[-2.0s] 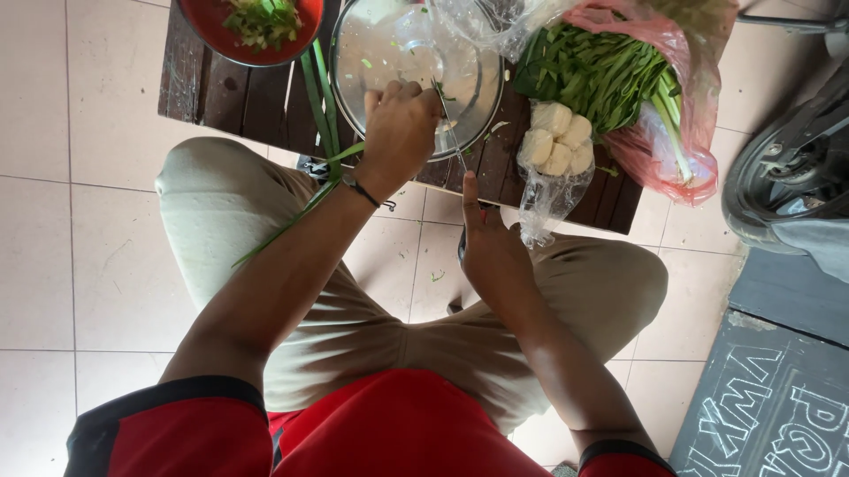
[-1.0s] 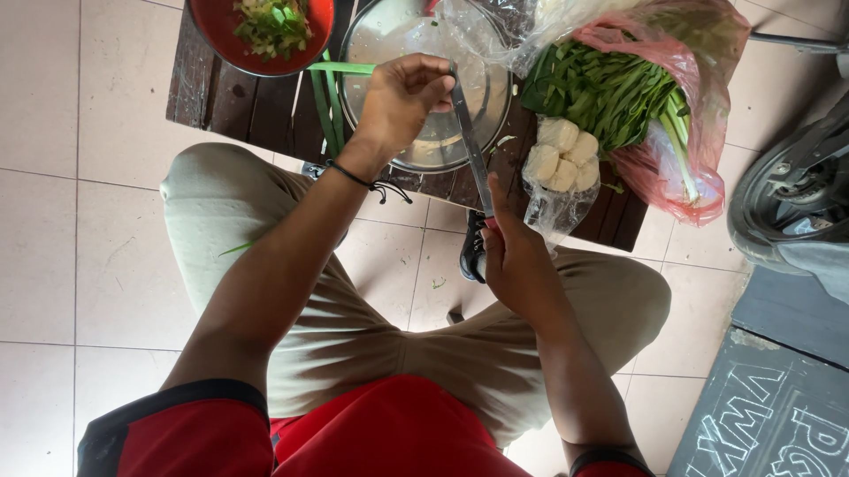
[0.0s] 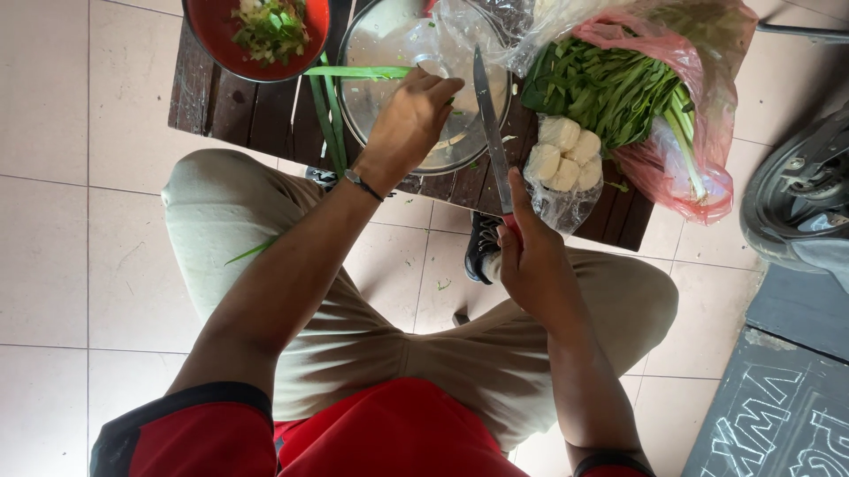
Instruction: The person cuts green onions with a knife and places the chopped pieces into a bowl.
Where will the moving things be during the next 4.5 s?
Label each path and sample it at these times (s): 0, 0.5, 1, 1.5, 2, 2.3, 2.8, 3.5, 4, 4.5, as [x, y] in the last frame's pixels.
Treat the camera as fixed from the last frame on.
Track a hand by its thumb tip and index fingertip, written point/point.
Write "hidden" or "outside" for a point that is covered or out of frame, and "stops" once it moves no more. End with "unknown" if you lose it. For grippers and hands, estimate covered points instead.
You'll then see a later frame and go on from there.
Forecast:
red-handled knife: [497, 156] [503, 161] [493, 154] [484, 161] [466, 163] [465, 165] [464, 168] [463, 173] [466, 183] [472, 172]
long green onion leaves: [361, 72] [361, 72] [361, 72] [327, 76] [334, 150] [337, 147] [339, 160] [336, 151] [348, 150] [322, 126]
left hand: [451, 107]/[459, 83] [397, 33]/[396, 14] outside [399, 88]/[408, 76] [429, 100]/[426, 102] [429, 102]/[427, 104] [422, 97]/[425, 104] [429, 97]/[427, 106] [427, 124]/[432, 118] [396, 99]/[414, 71]
right hand: [500, 232]/[514, 170] [506, 233]/[519, 173] [498, 225]/[511, 166] [493, 230]/[506, 170] [481, 232]/[483, 177] [480, 233]/[480, 179] [482, 239]/[480, 186] [490, 252]/[477, 188] [490, 258]/[479, 195] [485, 247]/[490, 193]

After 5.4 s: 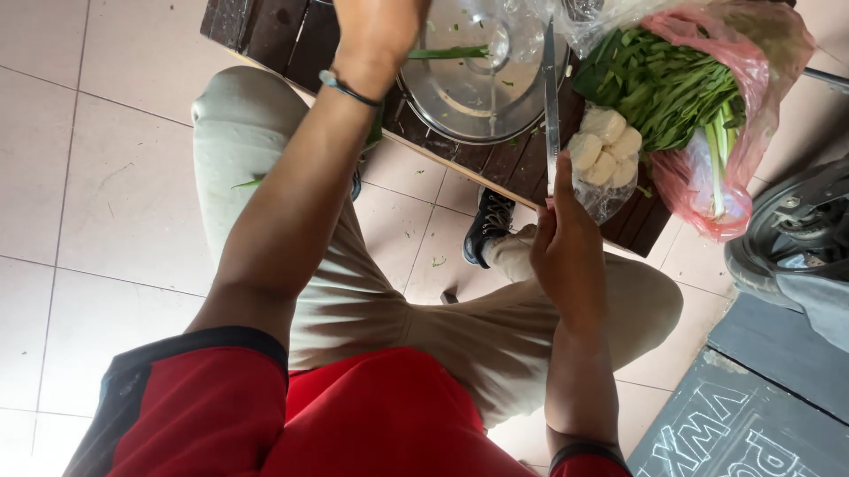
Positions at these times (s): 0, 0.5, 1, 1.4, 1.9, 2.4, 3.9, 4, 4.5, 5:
red-handled knife: [552, 130] [543, 125] [546, 131] [536, 135] [530, 139] [526, 138] [512, 139] [512, 135] [506, 137] [506, 139]
long green onion leaves: [422, 54] [422, 54] [422, 54] [390, 66] [392, 85] [398, 88] [394, 84] [393, 78] [394, 67] [402, 68]
right hand: [543, 207]/[565, 152] [539, 205]/[559, 151] [539, 208]/[560, 155] [530, 210]/[553, 154] [527, 214]/[547, 158] [525, 214]/[541, 159] [516, 209]/[526, 154] [516, 208]/[527, 152] [507, 225]/[517, 154] [503, 220]/[517, 157]

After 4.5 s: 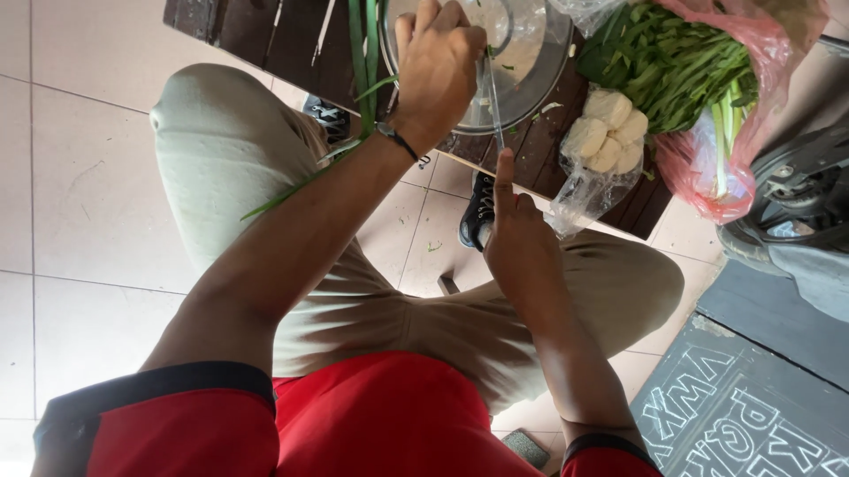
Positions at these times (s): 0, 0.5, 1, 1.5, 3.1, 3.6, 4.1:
red-handled knife: [500, 138] [500, 140] [506, 140] [534, 124] [533, 128] [531, 133] [517, 141]
long green onion leaves: [379, 85] [392, 92] [387, 82] [392, 92] [392, 92] [392, 92] [284, 217]
left hand: [473, 45]/[480, 51] [474, 60]/[476, 64] [471, 81]/[475, 66] [479, 56]/[481, 60] unknown
right hand: [503, 229]/[512, 156] [500, 223]/[512, 159] [501, 214]/[521, 157] [523, 208]/[549, 152] [524, 208]/[551, 150] [522, 213]/[550, 153] [520, 213]/[534, 156]

